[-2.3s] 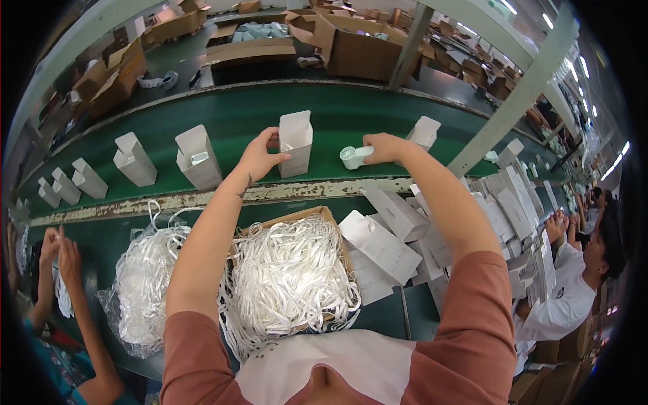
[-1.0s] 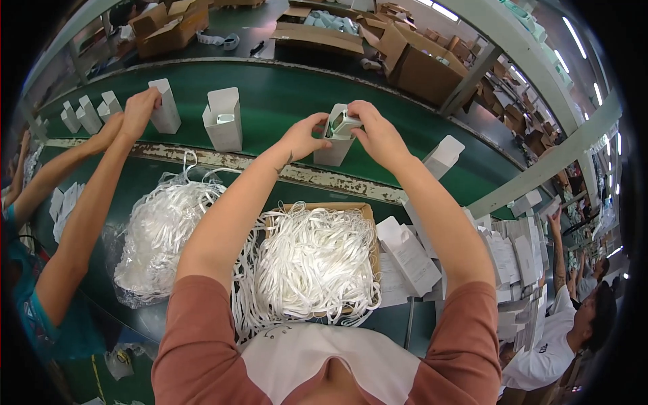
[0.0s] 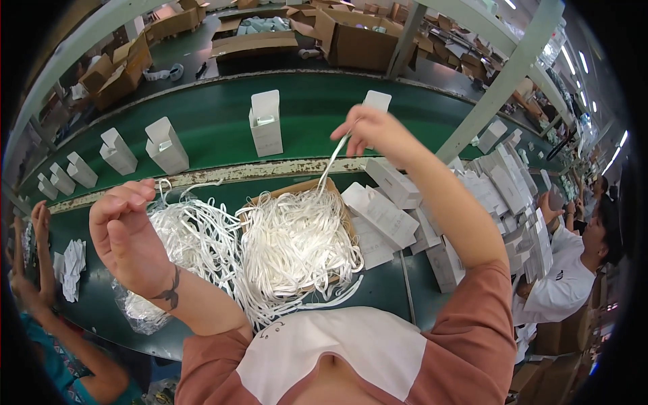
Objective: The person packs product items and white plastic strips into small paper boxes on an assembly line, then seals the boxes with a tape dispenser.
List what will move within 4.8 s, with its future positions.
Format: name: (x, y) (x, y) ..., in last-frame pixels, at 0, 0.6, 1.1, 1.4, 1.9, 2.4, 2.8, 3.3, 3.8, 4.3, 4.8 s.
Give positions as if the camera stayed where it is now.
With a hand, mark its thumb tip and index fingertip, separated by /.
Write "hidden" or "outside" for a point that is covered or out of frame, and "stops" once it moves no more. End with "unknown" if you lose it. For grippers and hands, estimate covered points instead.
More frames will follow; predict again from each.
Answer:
white paper box: (376, 104) (360, 120) (471, 122) hidden hidden hidden hidden hidden hidden hidden (449, 145)
bundle of white straps: (211, 238) (211, 238) (211, 238) (211, 238) (211, 238) (211, 238) (199, 231) (166, 211) (342, 250) (342, 240) (335, 242)
left hand: (113, 234)/(122, 201) (122, 206)/(133, 178) (113, 203)/(126, 175) (126, 203)/(137, 177) (261, 211)/(264, 183) (183, 208)/(177, 196) (162, 234)/(157, 233) (144, 184)/(144, 172) (319, 206)/(326, 191) (335, 222)/(334, 203) (326, 207)/(331, 199)
right hand: (353, 129)/(349, 131) (371, 90)/(372, 85) (460, 102)/(465, 105) (486, 150)/(484, 139) (310, 268)/(297, 250) (323, 268)/(306, 248) (331, 284)/(315, 263) (352, 290)/(338, 276) (361, 233)/(355, 211) (356, 207)/(350, 193) (348, 214)/(350, 205)

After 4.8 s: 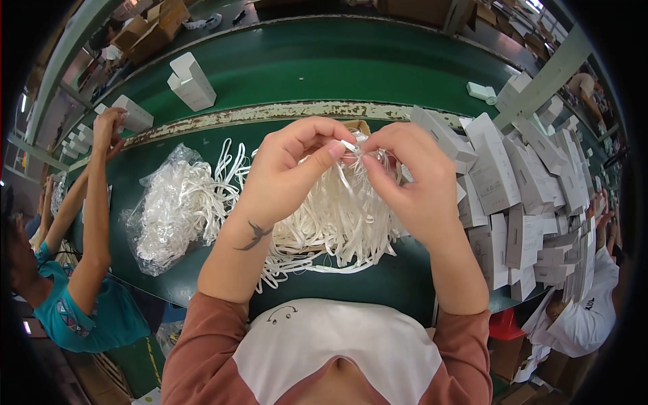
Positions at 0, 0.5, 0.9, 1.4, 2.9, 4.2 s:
bundle of white straps: (350, 194) (355, 193) (360, 199) (355, 204) (346, 206) (342, 205)
left hand: (342, 147)/(351, 139) (348, 153)/(350, 139) (344, 156)/(347, 148) (338, 152)/(340, 141) (337, 155)/(335, 144) (333, 150)/(331, 147)
right hand: (372, 160)/(374, 149) (374, 155)/(380, 146) (370, 149)/(374, 143) (357, 155)/(361, 147) (359, 171)/(360, 160) (357, 168)/(356, 158)

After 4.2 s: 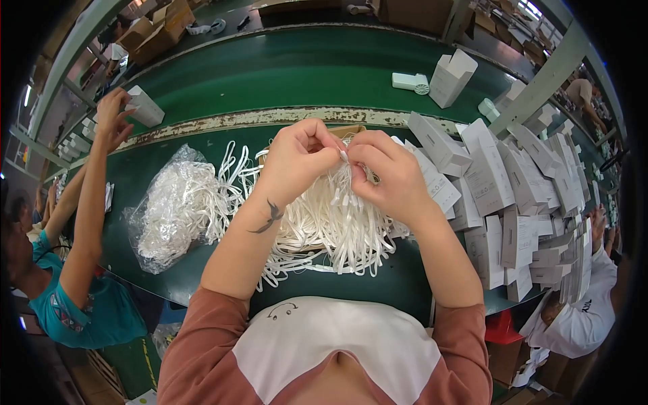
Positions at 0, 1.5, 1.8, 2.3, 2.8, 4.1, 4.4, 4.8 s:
white paper box: (452, 78) (452, 78) (452, 78) (452, 78) (391, 71) (242, 92) (254, 101) (240, 89)
mint handheld fan: (410, 82) (410, 82) (410, 82) (410, 82) (410, 82) (299, 47) (256, 61) (229, 96)
bundle of white straps: (342, 202) (341, 196) (339, 199) (334, 198) (306, 186) stops
white strap: hidden (373, 139) (383, 162) (425, 78) hidden (249, 92) hidden hidden
left hand: (334, 152)/(332, 149) (359, 173)/(355, 138) (349, 176)/(347, 150) (329, 154)/(316, 122) (281, 124)/(266, 93) (249, 120)/(238, 92) (269, 125)/(261, 91) (261, 119)/(252, 85)
right hand: (356, 169)/(356, 160) (388, 144)/(379, 124) (395, 164)/(390, 163) (449, 65)/(439, 61) (394, 67)/(398, 64) (322, 67)/(298, 46) (299, 76)/(281, 40) (272, 94)/(244, 61)

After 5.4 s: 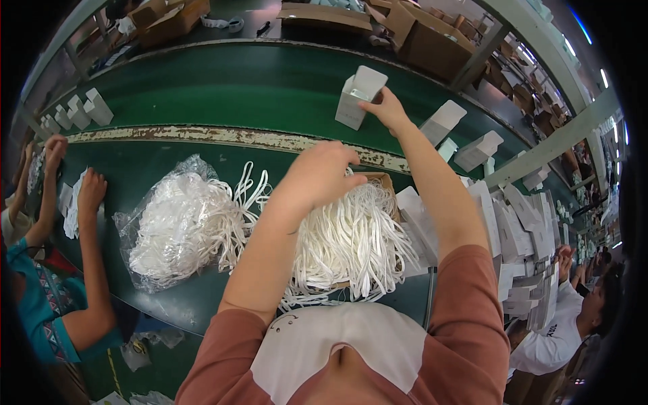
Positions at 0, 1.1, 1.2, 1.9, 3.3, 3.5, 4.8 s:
white paper box: (359, 97) (221, 78) stops
mint handheld fan: (358, 94) (332, 89) (332, 89) hidden hidden hidden hidden
mint handheld fan: (447, 150) (447, 150) (447, 150) (447, 150) (447, 150) (447, 150) (345, 89)
bundle of white straps: (354, 235) (360, 240) (361, 241) (340, 229) stops
white strap: hidden (399, 196) (400, 194) (351, 162) (396, 76) (389, 68) hidden
left hand: (353, 179)/(351, 163) (385, 205)/(376, 205) (386, 206)/(378, 203) (326, 118)/(336, 108) (319, 119)/(322, 109) (318, 120)/(319, 108) (313, 43)/(309, 41)
right hand: (357, 104)/(368, 91) (414, 194)/(408, 186) (416, 189)/(409, 181) (368, 146)/(357, 139) (403, 71)/(399, 70) (393, 59)/(389, 58) (361, 90)/(356, 79)

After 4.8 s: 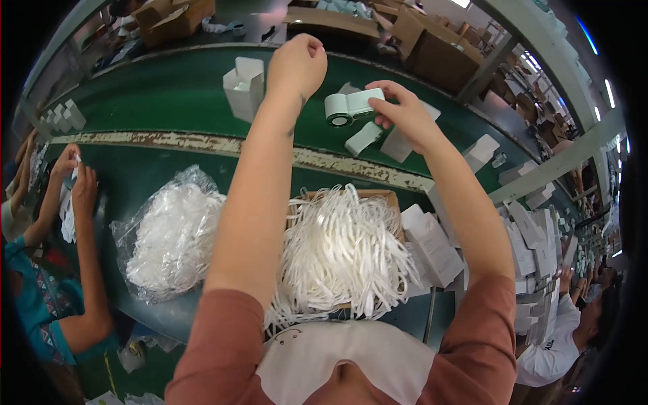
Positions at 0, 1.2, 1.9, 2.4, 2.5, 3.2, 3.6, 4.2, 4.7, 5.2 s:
white paper box: (349, 90) (349, 88) (278, 84) (260, 94) (203, 93) stops
mint handheld fan: (352, 105) (410, 59) (273, 79) (253, 90) (252, 90) (236, 88) (236, 88) (236, 88) (236, 88) hidden
white paper box: (403, 140) (403, 140) (403, 140) (403, 140) (403, 140) (352, 127) (336, 125) (316, 113) (295, 109) (302, 110)
mint handheld fan: (363, 139) (363, 139) (363, 139) (291, 146) (320, 156) (353, 172) (368, 179) stops
mint handheld fan: (483, 186) (483, 186) (483, 186) (483, 186) (483, 186) (483, 186) (483, 186) (483, 186) (331, 104) (305, 102)
white strap: hidden hidden hidden hidden hidden (359, 192) (377, 115) hidden hidden hidden
left hand: (320, 53)/(316, 51) (347, 116)/(309, 63) (280, 93)/(254, 79) (250, 83)/(238, 77) (248, 80)/(236, 66) (338, 136)/(340, 110) (328, 136)/(328, 111) (313, 127)/(310, 102) (299, 120)/(296, 97) (302, 120)/(300, 97)
right hand: (368, 105)/(364, 92) (383, 30)/(404, 38) (306, 142)/(294, 133) (299, 149)/(282, 135) (320, 165)/(304, 147) (352, 180)/(355, 179) (393, 69)/(385, 67) (339, 102)/(331, 85) (330, 107)/(341, 85) (325, 104)/(332, 94)

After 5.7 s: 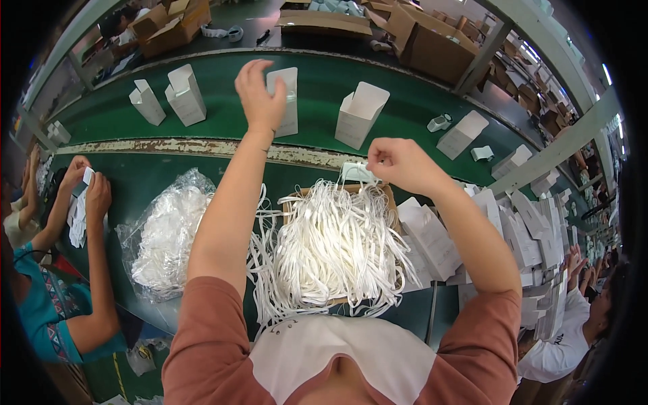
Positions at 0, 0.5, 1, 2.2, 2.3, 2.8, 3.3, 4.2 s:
mint handheld fan: (358, 173) (358, 173) (358, 173) (345, 92) (334, 93) (315, 90) (298, 98) (276, 93)
mint handheld fan: (256, 95) (210, 94) stops
white paper box: (360, 115) (351, 116) (332, 102) (327, 113) (327, 118) (323, 121) (302, 102) (274, 93)
white paper box: (462, 135) (462, 135) (462, 135) (462, 135) (462, 135) (462, 135) (395, 118) (311, 121)
left hand: (283, 84)/(273, 66) (337, 129)/(341, 99) (325, 118)/(323, 94) (323, 124)/(321, 98) (324, 125)/(322, 98) (314, 127)/(316, 102) (295, 119)/(292, 92) (305, 133)/(301, 105)
right hand: (371, 170)/(375, 168) (403, 72)/(408, 75) (359, 115)/(359, 100) (361, 102)/(353, 71) (351, 100)/(345, 67) (321, 88)/(308, 66) (381, 89)/(382, 85) (360, 182)/(366, 176)

